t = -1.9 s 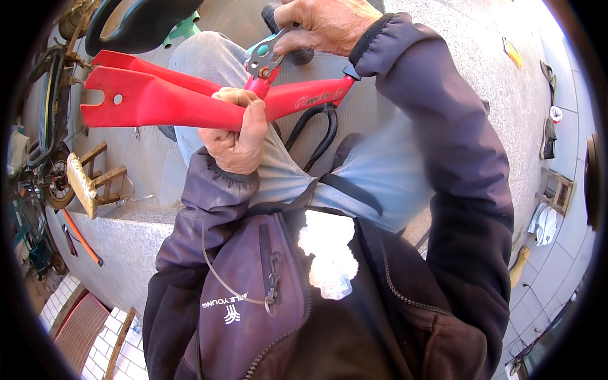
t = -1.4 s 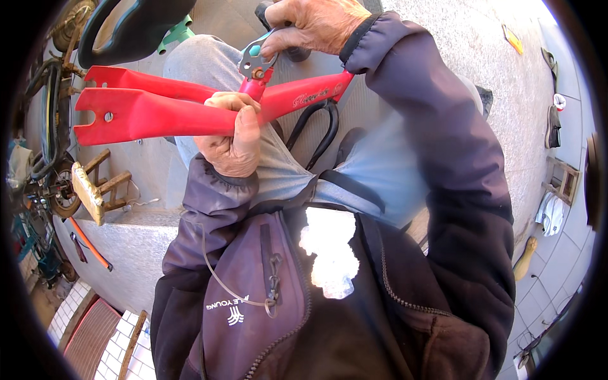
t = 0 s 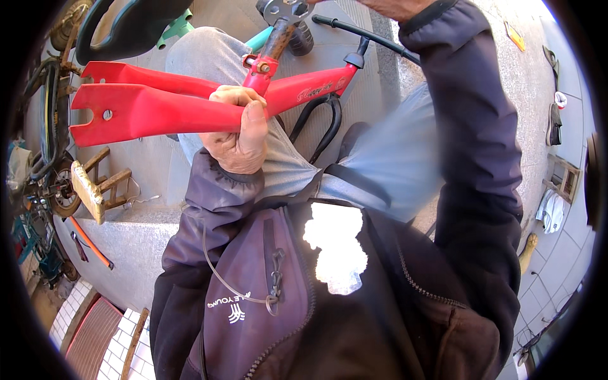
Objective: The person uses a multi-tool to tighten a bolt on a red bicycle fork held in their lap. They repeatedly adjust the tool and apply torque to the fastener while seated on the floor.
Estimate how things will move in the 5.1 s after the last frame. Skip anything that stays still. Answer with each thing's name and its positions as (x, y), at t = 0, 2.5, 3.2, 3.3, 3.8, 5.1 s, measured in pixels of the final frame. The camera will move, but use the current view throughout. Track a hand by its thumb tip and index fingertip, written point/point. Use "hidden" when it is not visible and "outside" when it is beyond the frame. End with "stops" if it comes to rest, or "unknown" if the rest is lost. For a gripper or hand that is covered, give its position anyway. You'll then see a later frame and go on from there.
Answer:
red bicycle frame with fork: (204, 112) (203, 111) (203, 112) (202, 111) (210, 95) (206, 102)
flat metal multi-tool wrench: (287, 9) (280, 54) (277, 54) (278, 54) (285, 54) (294, 41)
left hand: (260, 104)/(251, 103) (251, 103)/(252, 100) (247, 102)/(248, 98) (247, 102)/(249, 99) (263, 90)/(258, 97) (264, 95)/(256, 100)
right hand: (310, 1)/outside (293, 59)/(295, 53) (288, 59)/(299, 55) (288, 60)/(299, 55) (291, 61)/(294, 67) (321, 45)/(322, 34)

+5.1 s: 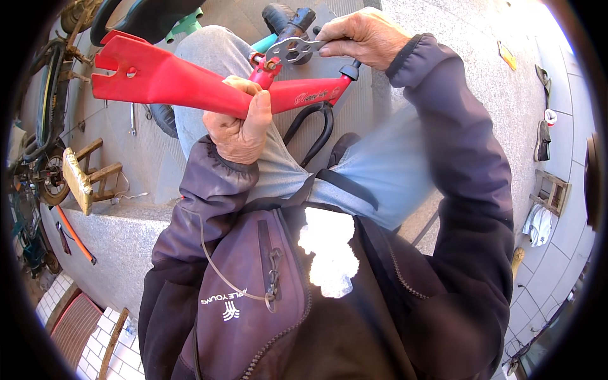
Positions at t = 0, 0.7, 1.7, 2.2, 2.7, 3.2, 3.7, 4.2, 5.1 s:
flat metal multi-tool wrench: (299, 48) (288, 46) (283, 51) (282, 51) (283, 52) (287, 58) (310, 45) (291, 51) (282, 51)
left hand: (269, 93)/(261, 98) (270, 94)/(263, 98) (263, 95)/(260, 97) (255, 96)/(256, 97) (266, 91)/(262, 94) (261, 86)/(266, 93) (259, 94)/(265, 100) (261, 97)/(264, 99) (264, 101)/(259, 101)
right hand: (323, 54)/(325, 44) (318, 40)/(308, 33) (297, 43)/(308, 38) (290, 55)/(300, 48) (292, 56)/(306, 54) (296, 56)/(301, 70) (322, 50)/(325, 55) (309, 50)/(316, 47) (301, 41)/(314, 34)

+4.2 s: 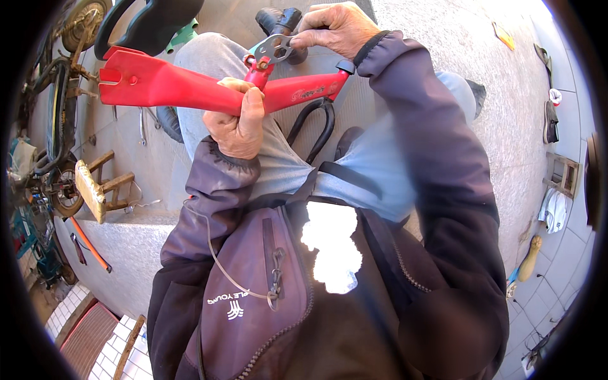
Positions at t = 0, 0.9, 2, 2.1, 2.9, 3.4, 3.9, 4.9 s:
red bicycle frame with fork: (215, 97) (212, 102) (213, 101) (213, 101) (213, 100) (217, 97) (219, 105) (217, 110)
flat metal multi-tool wrench: (280, 47) (271, 47) (264, 49) (263, 49) (263, 50) (274, 49) (275, 43) (283, 43)
right hand: (296, 43)/(304, 41) (287, 36)/(299, 27) (270, 36)/(291, 23) (270, 37)/(292, 23) (270, 38)/(290, 28) (278, 42)/(293, 28) (303, 18)/(304, 34) (326, 7)/(300, 26)

